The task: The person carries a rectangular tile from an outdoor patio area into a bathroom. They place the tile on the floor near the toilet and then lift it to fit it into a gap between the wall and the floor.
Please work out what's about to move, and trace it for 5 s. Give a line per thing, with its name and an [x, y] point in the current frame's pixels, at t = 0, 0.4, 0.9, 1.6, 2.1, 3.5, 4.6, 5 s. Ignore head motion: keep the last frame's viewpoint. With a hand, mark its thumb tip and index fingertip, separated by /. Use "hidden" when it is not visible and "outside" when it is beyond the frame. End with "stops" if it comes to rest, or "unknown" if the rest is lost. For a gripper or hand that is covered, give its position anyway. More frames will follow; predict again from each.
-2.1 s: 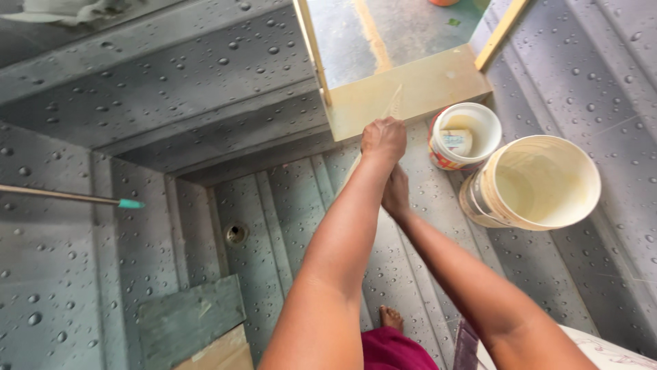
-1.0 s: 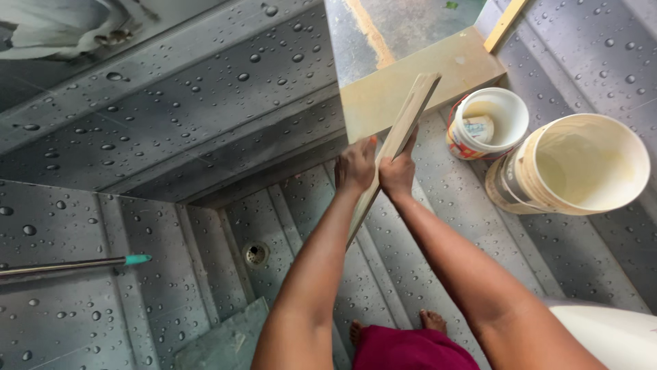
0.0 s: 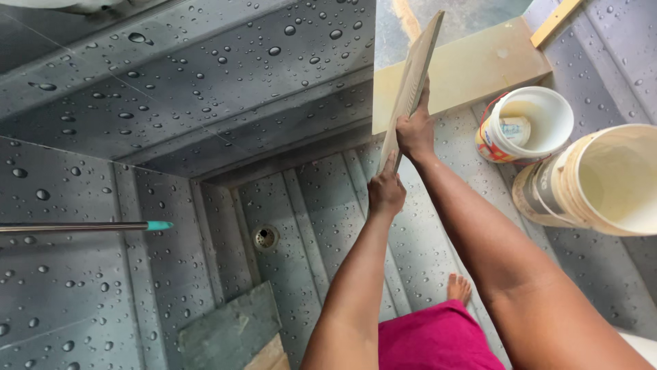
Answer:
large rectangular beige tile: [406, 108] [407, 98] [407, 87] [403, 89] [402, 84] [415, 91] [420, 49] [408, 42]
left hand: [397, 176]/[392, 150] [406, 161]/[399, 136] [407, 147]/[402, 122] [408, 129]/[404, 106] [409, 124]/[403, 101] [431, 145]/[416, 117] [448, 85]/[436, 82] [431, 79]/[423, 84]
right hand: [401, 115]/[430, 72] [412, 100]/[433, 55] [412, 87]/[434, 43] [414, 69]/[432, 27] [406, 74]/[427, 40] [417, 75]/[436, 33] [422, 62]/[453, 22] [408, 63]/[432, 21]

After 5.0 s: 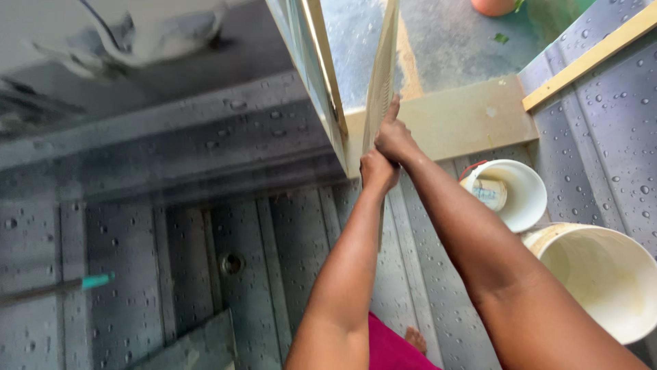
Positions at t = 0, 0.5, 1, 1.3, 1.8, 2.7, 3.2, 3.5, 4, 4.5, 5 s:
large rectangular beige tile: [378, 115] [366, 98] [366, 87] [372, 74] [379, 69] [370, 98] [382, 93] [393, 83] [393, 50] [379, 0] outside
left hand: [395, 159]/[387, 160] [390, 150]/[381, 150] [388, 135]/[379, 137] [398, 123]/[390, 127] [401, 108]/[389, 98] [388, 135]/[367, 107] [415, 181]/[390, 137] [423, 163]/[408, 123] [419, 95]/[405, 62] [408, 19]/[391, 3] outside
right hand: [377, 134]/[405, 96] [369, 126]/[391, 86] [363, 117]/[386, 77] [375, 106]/[393, 63] [383, 81]/[389, 72] [373, 189]/[383, 165] [381, 193]/[384, 178] [393, 170]/[400, 151] [388, 124]/[384, 120] [381, 70]/[381, 68] [379, 37]/[379, 33]

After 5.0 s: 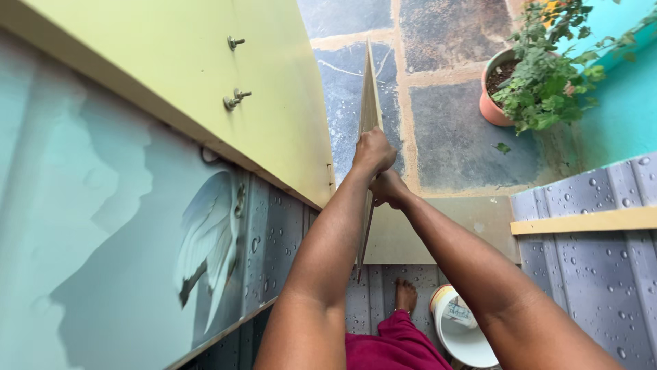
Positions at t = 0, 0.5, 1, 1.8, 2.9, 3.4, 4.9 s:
large rectangular beige tile: [369, 139] [383, 115] [391, 111] [387, 113] [370, 101] [367, 93] [383, 89]
left hand: [384, 148]/[378, 142] [395, 125]/[386, 122] [398, 124]/[395, 119] [391, 162]/[372, 146] [369, 143]/[369, 138] [374, 109]/[373, 109] [384, 124]/[383, 125]
right hand: [363, 187]/[365, 180] [370, 162]/[369, 154] [374, 155]/[373, 151] [390, 113]/[393, 113] [375, 94]/[375, 92] [366, 150]/[379, 122] [386, 103]/[397, 86]

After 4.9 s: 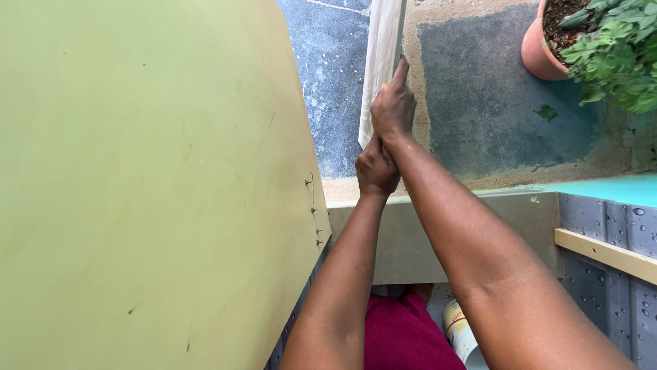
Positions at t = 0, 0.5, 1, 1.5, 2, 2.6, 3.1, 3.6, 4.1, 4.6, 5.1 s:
large rectangular beige tile: [382, 67] [385, 61] [386, 53] [391, 46] [390, 27] [394, 19] outside outside outside outside outside
left hand: [386, 136]/[385, 130] [391, 105]/[389, 97] [396, 82]/[394, 74] [410, 86]/[402, 78] [396, 90]/[384, 82] [409, 69]/[400, 67] [382, 76]/[379, 79] [385, 79]/[377, 77] [394, 82]/[387, 78] [413, 49]/[404, 45] [404, 19]/[394, 22]
right hand: [387, 86]/[405, 56] [397, 56]/[416, 28] [403, 38]/[425, 8] [410, 40]/[433, 9] [386, 43]/[410, 13] [397, 26]/outside [384, 21]/outside [380, 33]/[396, 4] [389, 39]/[411, 7] [402, 6]/outside outside

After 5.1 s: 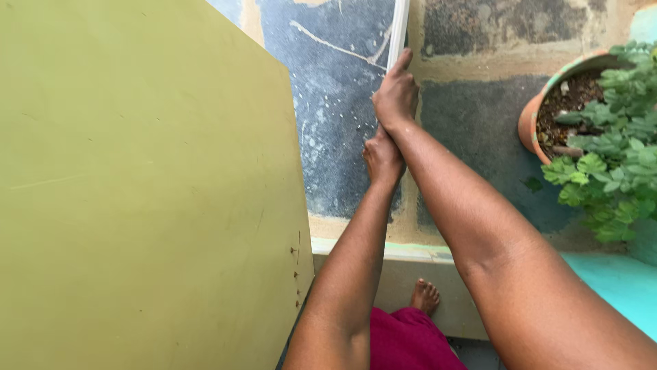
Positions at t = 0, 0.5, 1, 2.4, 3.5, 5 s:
large rectangular beige tile: [395, 62] [394, 60] [397, 45] [408, 36] outside outside
left hand: [397, 132]/[389, 128] [397, 136]/[390, 132] [407, 137]/[396, 131] [405, 147]/[397, 121] outside outside
right hand: [393, 78]/[413, 50] [393, 81]/[415, 50] [397, 83]/[417, 56] [401, 68]/[424, 28] outside outside

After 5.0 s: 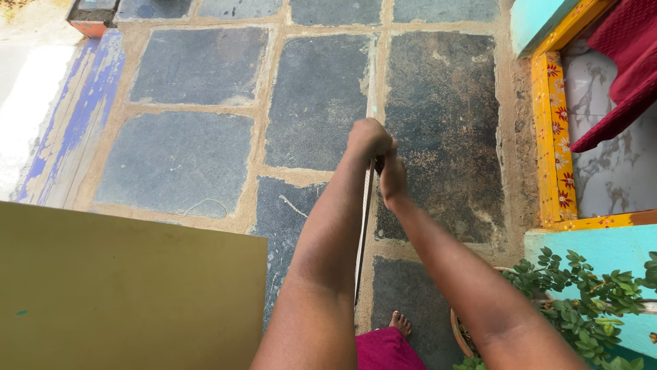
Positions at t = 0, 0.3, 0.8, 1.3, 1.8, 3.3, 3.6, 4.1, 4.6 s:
large rectangular beige tile: [370, 170] [368, 166] [371, 157] [372, 146] [376, 116] [370, 84] [373, 80] [377, 89] [373, 85]
left hand: [388, 140]/[375, 141] [375, 127]/[373, 131] [383, 107]/[377, 117] [360, 119]/[363, 132] [386, 171]/[372, 152] [386, 133]/[377, 133] [383, 134]/[373, 128] [374, 169]/[367, 154] [380, 151]/[373, 142]
right hand: [392, 144]/[376, 163] [366, 170]/[375, 142] [372, 155]/[381, 131] [372, 138]/[384, 116] [382, 111]/[398, 89] [369, 98]/[382, 70] [374, 98]/[387, 71] [384, 79]/[395, 57] [376, 106]/[392, 83]

